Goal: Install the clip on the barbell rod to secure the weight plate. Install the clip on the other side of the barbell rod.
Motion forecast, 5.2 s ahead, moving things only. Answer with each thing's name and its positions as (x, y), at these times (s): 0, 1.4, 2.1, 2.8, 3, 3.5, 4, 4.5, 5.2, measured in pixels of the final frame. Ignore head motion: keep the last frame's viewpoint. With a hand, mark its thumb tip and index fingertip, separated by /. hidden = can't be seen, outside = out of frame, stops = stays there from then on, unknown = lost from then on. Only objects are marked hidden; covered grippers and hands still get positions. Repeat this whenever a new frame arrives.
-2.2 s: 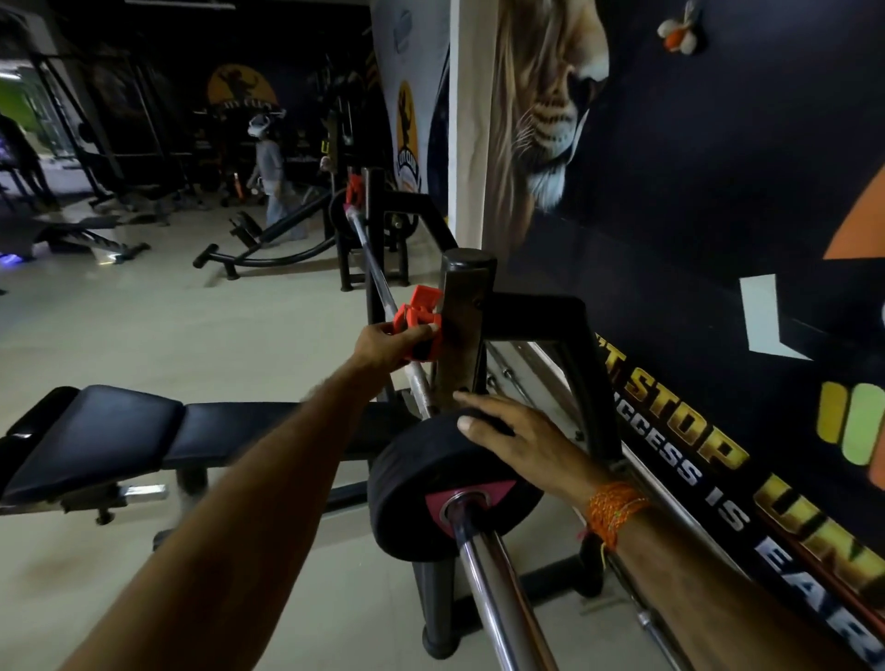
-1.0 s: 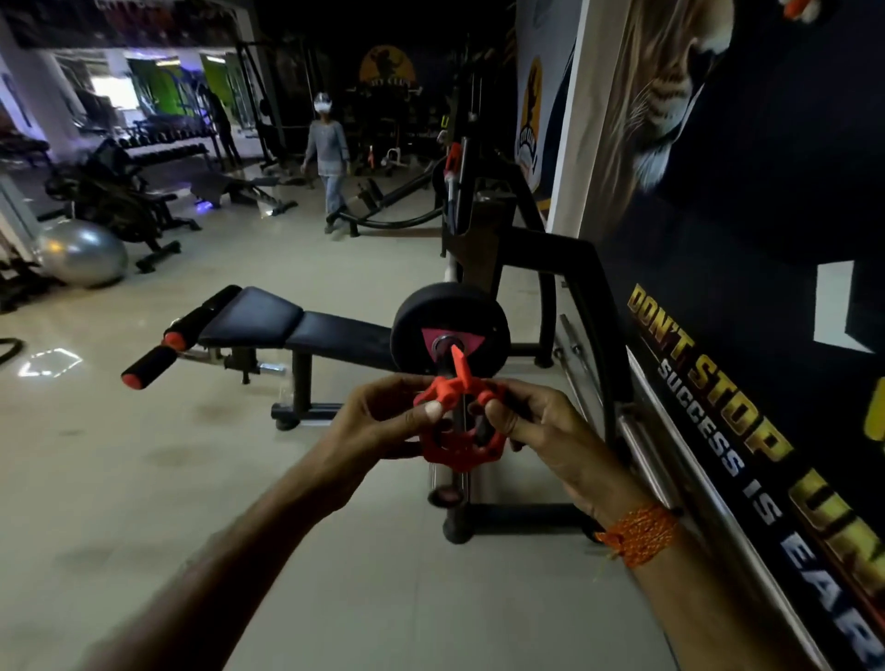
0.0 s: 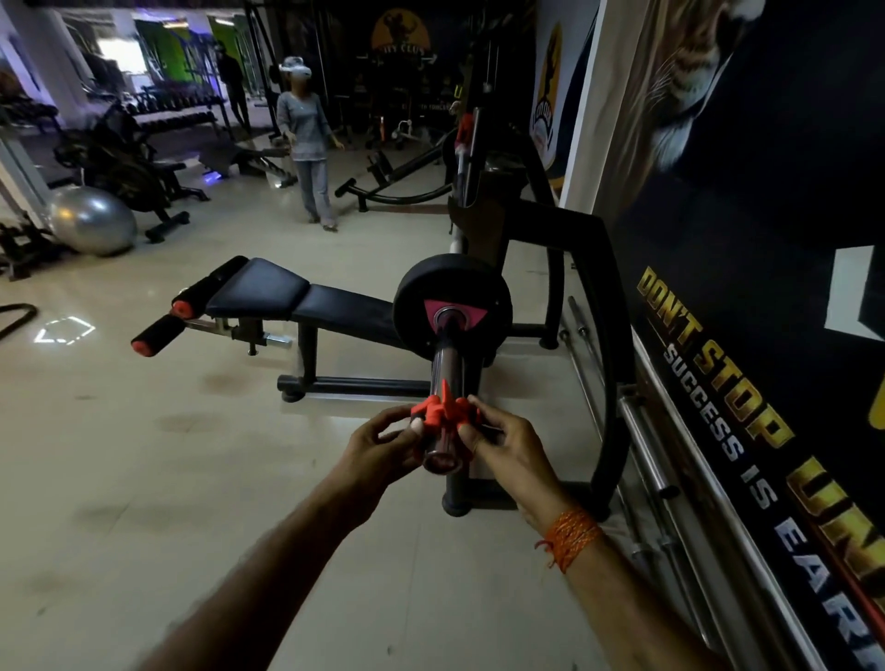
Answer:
red barbell collar clip: (444, 416) (454, 317) (454, 321) (451, 323) (451, 323) (451, 323) (451, 323) hidden hidden
left hand: (422, 426)/(425, 409) (434, 321)/(443, 340) (433, 324)/(443, 338) (409, 336)/(389, 312) (384, 361)/(356, 321) (283, 458)/(250, 412) (198, 459)/(172, 434) (97, 375)/(80, 363) outside
right hand: (459, 426)/(469, 392) (471, 295)/(474, 321) (474, 319)/(477, 331) (465, 329)/(475, 311) (435, 347)/(449, 321) (328, 451)/(339, 409) (256, 438)/(266, 413) (158, 359)/(172, 347) (38, 275)/(45, 270)

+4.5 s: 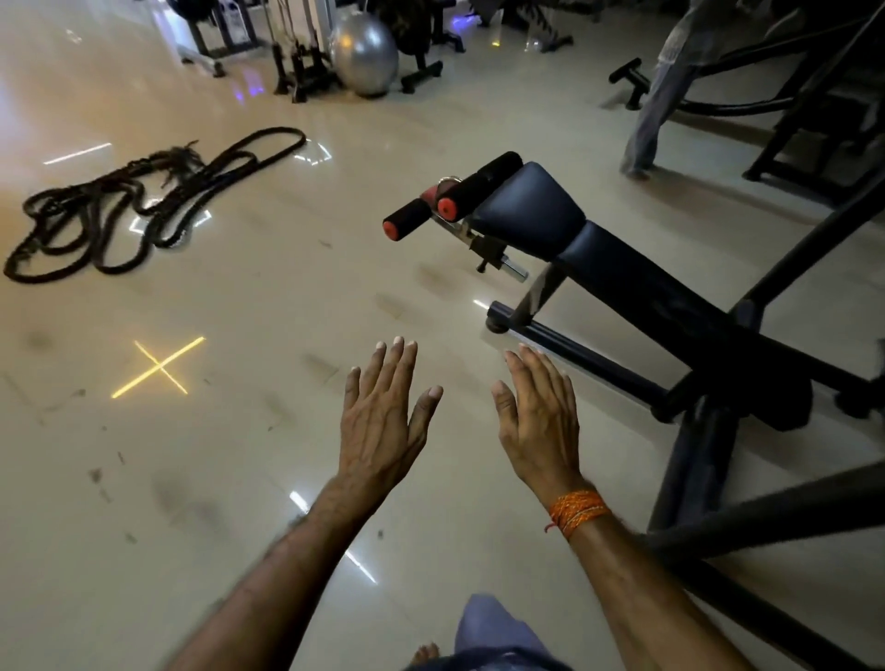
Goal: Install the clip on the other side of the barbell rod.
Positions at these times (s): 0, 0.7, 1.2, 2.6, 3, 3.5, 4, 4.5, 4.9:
left hand: (432, 386)/(409, 345) (303, 149)/(285, 139) (296, 62)/(292, 59) outside (607, 2)/(619, 8) (707, 5)/(721, 8) (814, 6)/(830, 11) outside outside
right hand: (501, 382)/(509, 353) (353, 149)/(358, 142) (337, 77)/(346, 77) (537, 17)/(549, 22) (615, 20)/(628, 23) (708, 19)/(721, 27) (813, 17)/(828, 27) outside outside

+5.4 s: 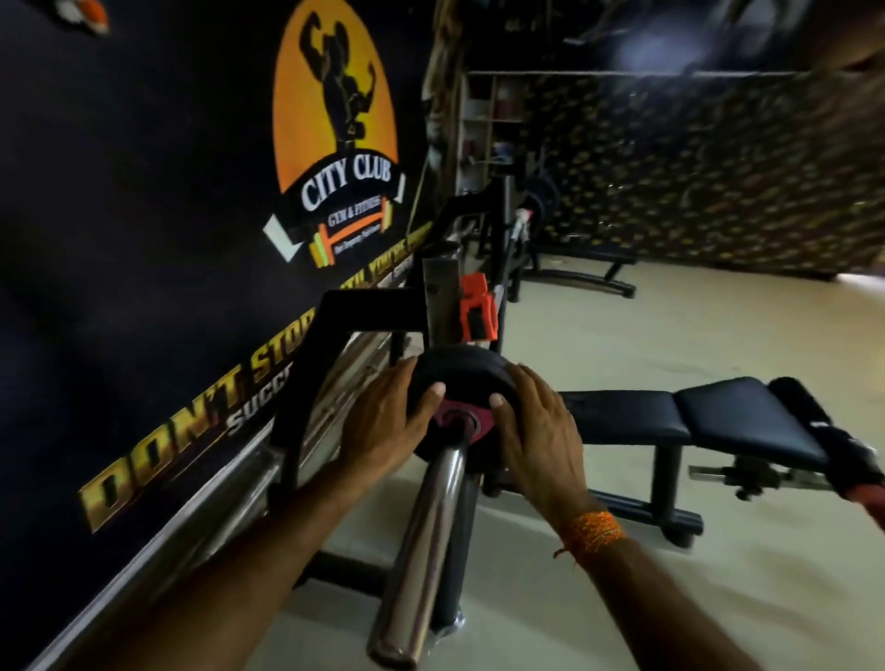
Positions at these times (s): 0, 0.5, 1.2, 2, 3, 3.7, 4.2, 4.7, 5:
red barbell collar clip: (477, 309) (477, 309) (514, 299) (457, 451) outside (442, 477) (456, 419) (458, 423) (466, 424)
left hand: (439, 381)/(420, 349) (458, 344)/(447, 337) (458, 346)/(444, 338) (440, 500)/(435, 427) outside/(362, 622) (412, 487)/(428, 508) (437, 423)/(447, 444) stops
right hand: (497, 396)/(507, 365) (481, 308)/(508, 295) (509, 295)/(525, 279) (448, 454)/(487, 423) outside/(430, 660) (459, 511)/(458, 506) (455, 399)/(462, 420) (447, 397)/(460, 414) (483, 406)/(476, 429)

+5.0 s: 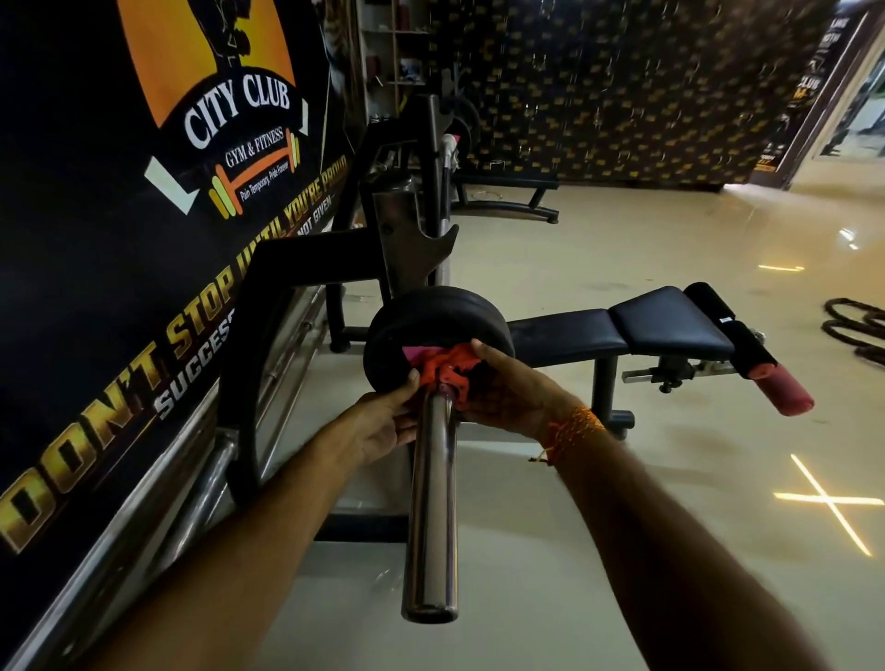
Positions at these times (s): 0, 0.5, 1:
right hand: (467, 348)/(457, 373) (470, 369)/(461, 379) (470, 370)/(465, 381)

